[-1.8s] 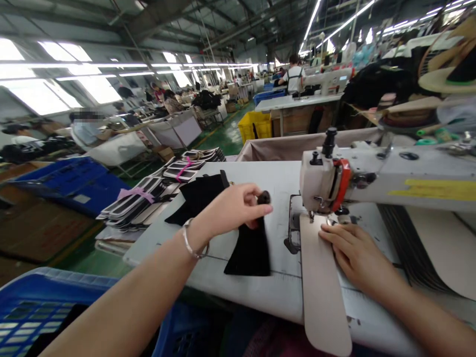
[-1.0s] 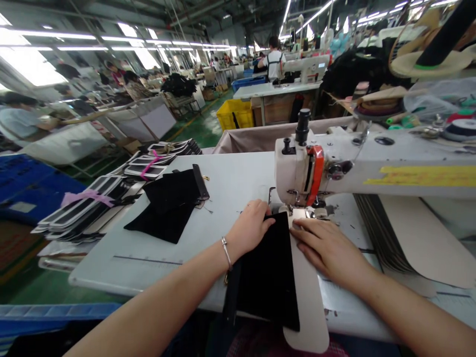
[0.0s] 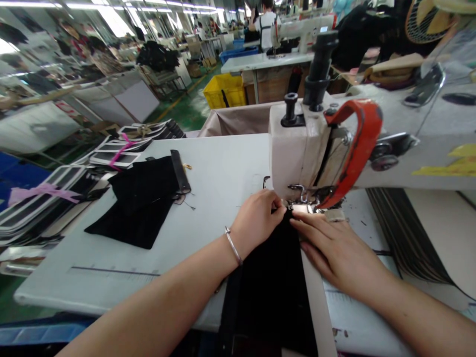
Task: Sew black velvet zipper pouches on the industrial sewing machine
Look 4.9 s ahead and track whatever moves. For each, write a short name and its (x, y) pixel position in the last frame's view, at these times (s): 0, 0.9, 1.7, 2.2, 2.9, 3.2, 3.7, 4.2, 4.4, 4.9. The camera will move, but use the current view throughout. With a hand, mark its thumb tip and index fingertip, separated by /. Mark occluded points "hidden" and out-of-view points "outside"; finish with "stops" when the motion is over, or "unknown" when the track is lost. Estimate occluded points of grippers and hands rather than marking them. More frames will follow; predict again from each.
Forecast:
black velvet zipper piece: (271, 288) (273, 284) (273, 294) (270, 293) (273, 263) (272, 272) (269, 268) (266, 239) (265, 226) (261, 211)
beige rounded panel: (317, 297) (320, 305) (315, 298) (313, 293) (310, 278) (311, 275) (311, 270) (307, 250) (305, 239) (302, 224)
left hand: (281, 208)/(279, 214) outside (289, 232)/(295, 222) (287, 231)/(295, 222) (297, 294)/(299, 269) (295, 337)/(306, 325) (293, 277)/(305, 255) (288, 249)/(301, 234) (292, 263)/(300, 249) (293, 261)/(298, 243)
right hand: (305, 245)/(290, 223) (311, 267)/(293, 246) (311, 269)/(293, 243) (313, 267)/(294, 244) (325, 299)/(307, 281) (335, 329)/(314, 309) (341, 336)/(301, 319) (331, 312)/(298, 295) (330, 301)/(296, 284) (320, 275)/(291, 259)

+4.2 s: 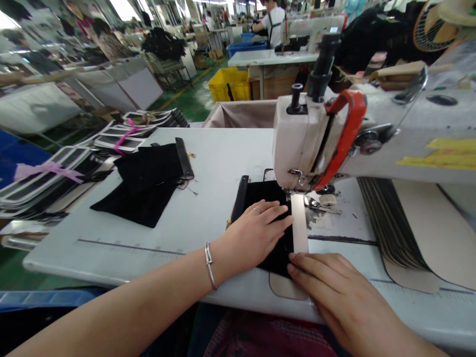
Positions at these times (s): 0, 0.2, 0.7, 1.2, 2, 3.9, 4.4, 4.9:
black velvet zipper piece: (264, 218) (264, 206) (262, 194) (262, 184) (260, 176) (252, 166) (255, 118) hidden
beige rounded panel: (300, 236) (299, 226) (297, 212) (297, 208) (296, 203) (276, 201) hidden hidden
beige rounded panel: (435, 226) (435, 226) (435, 226) (435, 226) (435, 226) (435, 226) (362, 254) (294, 279)
left hand: (283, 234)/(296, 222) (286, 246)/(294, 235) (286, 245)/(292, 230) (285, 229)/(289, 225) (282, 219)/(287, 220) (272, 205)/(270, 200) (270, 197)/(275, 185) (267, 222)/(285, 218)
right hand: (318, 289)/(289, 273) (317, 280)/(288, 264) (311, 258)/(285, 243) (308, 245)/(291, 233) (300, 240)/(289, 221) unknown

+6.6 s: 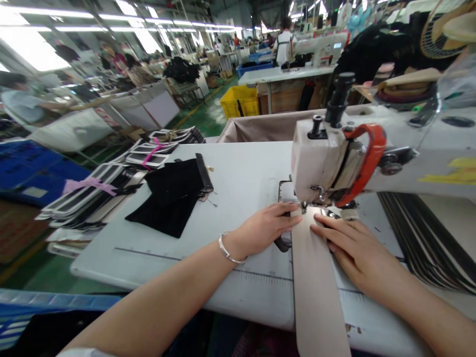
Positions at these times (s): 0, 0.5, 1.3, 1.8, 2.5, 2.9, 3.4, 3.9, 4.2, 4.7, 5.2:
black velvet zipper piece: (178, 179) (168, 177) (237, 259) (286, 291) (291, 268) (292, 264) (292, 268) (291, 274) (292, 272) (289, 272) (289, 254)
beige rounded panel: (317, 288) (316, 272) (318, 287) (330, 298) (330, 288) (329, 288) (333, 294) (331, 296) (331, 294) (327, 287) (324, 275)
left hand: (294, 229)/(306, 221) (198, 185)/(213, 185) (245, 214)/(246, 211) (293, 219)/(288, 218) (296, 211)/(293, 212) (308, 273)/(307, 263) (314, 327)/(320, 320) (302, 230)/(309, 219) (303, 228)/(309, 218) (303, 225)/(308, 218) (310, 328)/(321, 320)
right hand: (333, 245)/(313, 228) (330, 249)/(314, 230) (314, 243)/(298, 229) (315, 244)/(306, 227) (319, 240)/(305, 222) (329, 252)/(306, 236) (325, 270)/(309, 249) (326, 270)/(310, 250) (326, 269)/(309, 249) (323, 266)/(308, 246) (345, 317)/(326, 295)

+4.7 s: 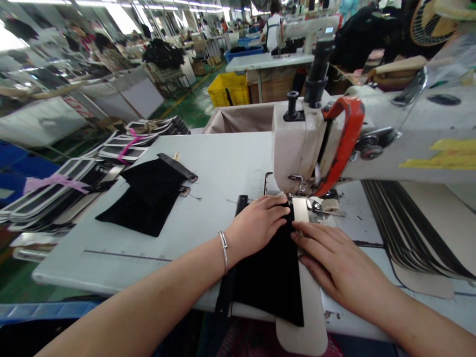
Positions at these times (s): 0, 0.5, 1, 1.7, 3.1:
black velvet zipper piece: (268, 268) (266, 246) (268, 244) (268, 222) (262, 193)
beige rounded panel: (309, 278) (306, 266) (308, 263) (303, 236) (300, 214)
left hand: (287, 218)/(292, 210) (289, 321)/(301, 312) (294, 279)/(303, 266) (286, 238)/(299, 227) (289, 241)/(292, 244)
right hand: (305, 257)/(291, 238) (325, 306)/(307, 285) (327, 336)/(298, 308) (319, 291)/(293, 275) (310, 262)/(292, 246)

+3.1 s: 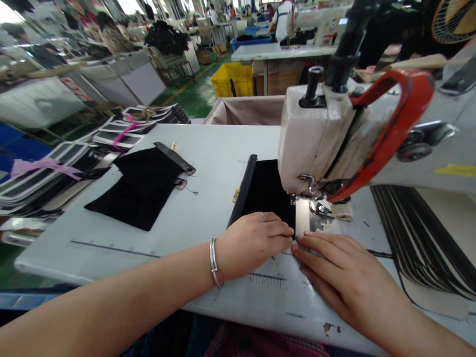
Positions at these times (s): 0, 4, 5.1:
beige rounded panel: (454, 228) (454, 228) (300, 283)
left hand: (290, 246)/(293, 248) (276, 240)/(290, 233) (278, 222)/(296, 218)

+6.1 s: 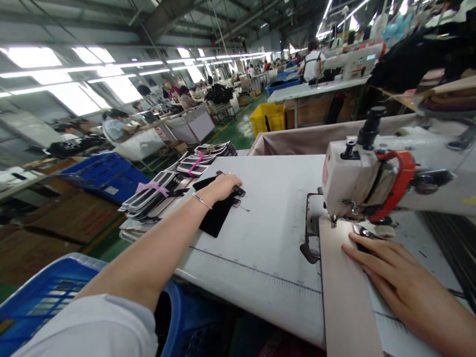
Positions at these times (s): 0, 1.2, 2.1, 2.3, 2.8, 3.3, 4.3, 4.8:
black velvet zipper piece: (216, 188) (306, 287) (317, 280) (312, 275) (311, 266) (313, 283) (312, 282) (311, 261)
beige rounded panel: (348, 293) (358, 312) (365, 315) (362, 313) (363, 306) (362, 309) (359, 305) (356, 289)
left hand: (254, 182)/(251, 176) (320, 227)/(319, 227) (326, 222)/(326, 221) (338, 298)/(341, 274) (333, 350)/(349, 337) (329, 239)/(334, 229) (330, 236)/(336, 229) (339, 348)/(353, 343)
right hand: (366, 270)/(345, 249) (344, 259)/(334, 236) (349, 259)/(333, 241) (362, 277)/(333, 256) (361, 284)/(336, 260) (363, 286)/(337, 260) (363, 284)/(336, 257) (387, 356)/(360, 324)

